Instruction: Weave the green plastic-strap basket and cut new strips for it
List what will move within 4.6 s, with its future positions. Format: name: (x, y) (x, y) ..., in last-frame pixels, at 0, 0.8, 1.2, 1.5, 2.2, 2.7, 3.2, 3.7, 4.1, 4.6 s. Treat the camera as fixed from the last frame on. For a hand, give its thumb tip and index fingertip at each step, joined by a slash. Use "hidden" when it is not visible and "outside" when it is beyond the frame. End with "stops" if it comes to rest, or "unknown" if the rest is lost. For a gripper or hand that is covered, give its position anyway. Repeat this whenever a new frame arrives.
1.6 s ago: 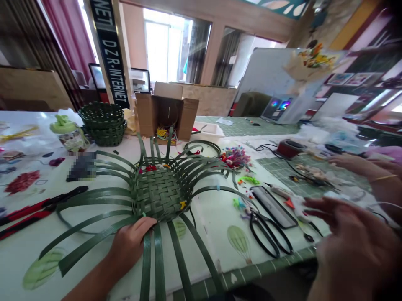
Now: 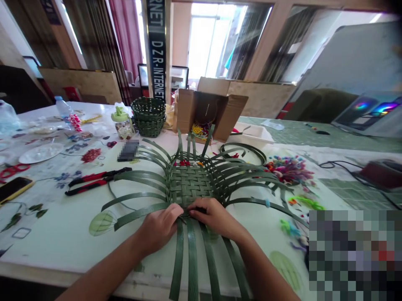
partly woven green strap basket: (190, 185) (191, 186) (192, 192) (204, 179) (203, 172) (187, 193) (186, 188) (186, 187) (185, 188) (189, 188)
left hand: (175, 218)/(182, 214) (177, 219)/(185, 214) (182, 217)/(181, 217) (193, 180)/(179, 175) (194, 163)/(180, 170) (165, 218)/(177, 211) (160, 216)/(160, 217) (158, 216)/(161, 216) (155, 212)/(161, 205) (179, 200)/(177, 191)
right hand: (192, 212)/(186, 214) (193, 205)/(187, 207) (215, 195)/(208, 189) (246, 185)/(242, 176) (233, 187)/(236, 170) (207, 204)/(202, 192) (189, 206)/(188, 213) (190, 207)/(190, 214) (191, 205)/(189, 212) (196, 205)/(197, 209)

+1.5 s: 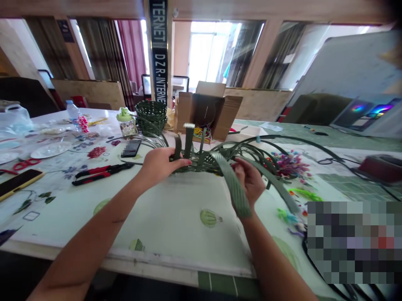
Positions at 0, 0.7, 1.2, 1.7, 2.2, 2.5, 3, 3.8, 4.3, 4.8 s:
partly woven green strap basket: (201, 162) (200, 156) (186, 178) (185, 176) (185, 175) (184, 175) (187, 174) (187, 172) stops
left hand: (191, 162)/(178, 161) (191, 144)/(179, 155) (165, 200)/(176, 194) (161, 200)/(160, 202) (159, 201)/(161, 202) (156, 195)/(162, 189) (179, 184)/(176, 176) (183, 166)/(174, 164) stops
right hand: (239, 166)/(236, 160) (228, 170)/(230, 156) (204, 183)/(199, 173) (188, 192)/(187, 199) (189, 193)/(188, 199) (189, 191)/(188, 198) (194, 189)/(195, 195) (190, 178)/(198, 181) (196, 175)/(195, 177) (202, 180)/(195, 182)

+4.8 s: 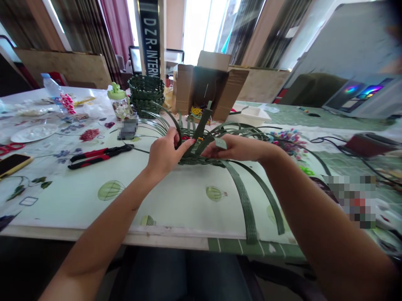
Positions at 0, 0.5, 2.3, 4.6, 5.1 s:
partly woven green strap basket: (197, 148) (196, 157) (208, 154) (204, 155) (199, 159)
left hand: (192, 141)/(178, 143) (171, 187)/(175, 179) (194, 151)/(196, 153) (187, 165)/(200, 164) (191, 172)/(182, 172)
right hand: (212, 158)/(204, 160) (207, 175)/(201, 178) (205, 155)/(212, 158) (201, 164)/(212, 169) (206, 180)/(204, 183)

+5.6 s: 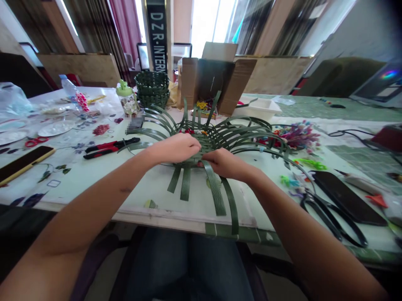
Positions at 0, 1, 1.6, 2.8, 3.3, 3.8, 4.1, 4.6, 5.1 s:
partly woven green strap basket: (200, 148) (195, 144) (185, 139) (198, 131) (196, 133) (200, 140) (195, 138) (196, 134) (202, 131)
thin green plastic strip: (164, 162) (164, 162) (164, 162) (139, 121) (140, 131) (150, 138) (148, 139) (147, 122) (152, 117)
right hand: (205, 164)/(204, 171) (208, 171)/(188, 168) unknown

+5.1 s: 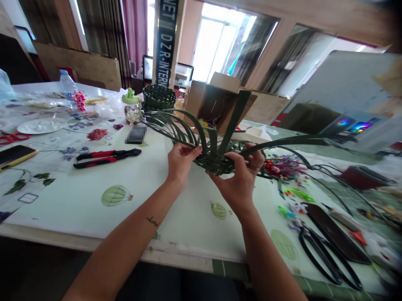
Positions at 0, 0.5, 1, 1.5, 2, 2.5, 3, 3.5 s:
partly woven green strap basket: (217, 158) (215, 156) (211, 160) (211, 163) stops
thin green plastic strip: (175, 140) (174, 141) (170, 185) (203, 239) (202, 239) (194, 233) (191, 224) (198, 234)
left hand: (203, 146)/(195, 147) (193, 149)/(186, 150) (141, 156)/(144, 150) (196, 173)/(196, 184) (199, 174)/(193, 188) (197, 174)/(196, 183) (199, 174)/(195, 184) (198, 172)/(196, 180)
right hand: (210, 167)/(223, 156) (209, 171)/(222, 155) (207, 173)/(216, 158) (204, 175)/(212, 160) (203, 176)/(211, 164) (204, 178)/(210, 166) stops

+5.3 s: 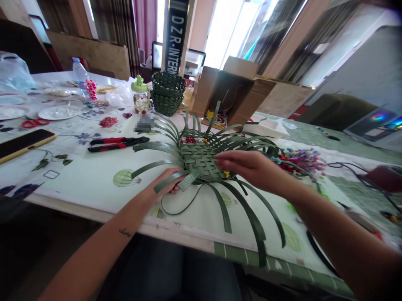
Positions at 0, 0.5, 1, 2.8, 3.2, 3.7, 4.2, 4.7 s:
partly woven green strap basket: (202, 161) (199, 158) (197, 159) (197, 156) (195, 155) (194, 157) (193, 158) (194, 152)
thin green plastic strip: hidden (177, 217) (179, 210) (187, 176) hidden hidden hidden hidden
right hand: (226, 167)/(217, 163) (195, 176)/(199, 180) (197, 169)/(203, 170) unknown

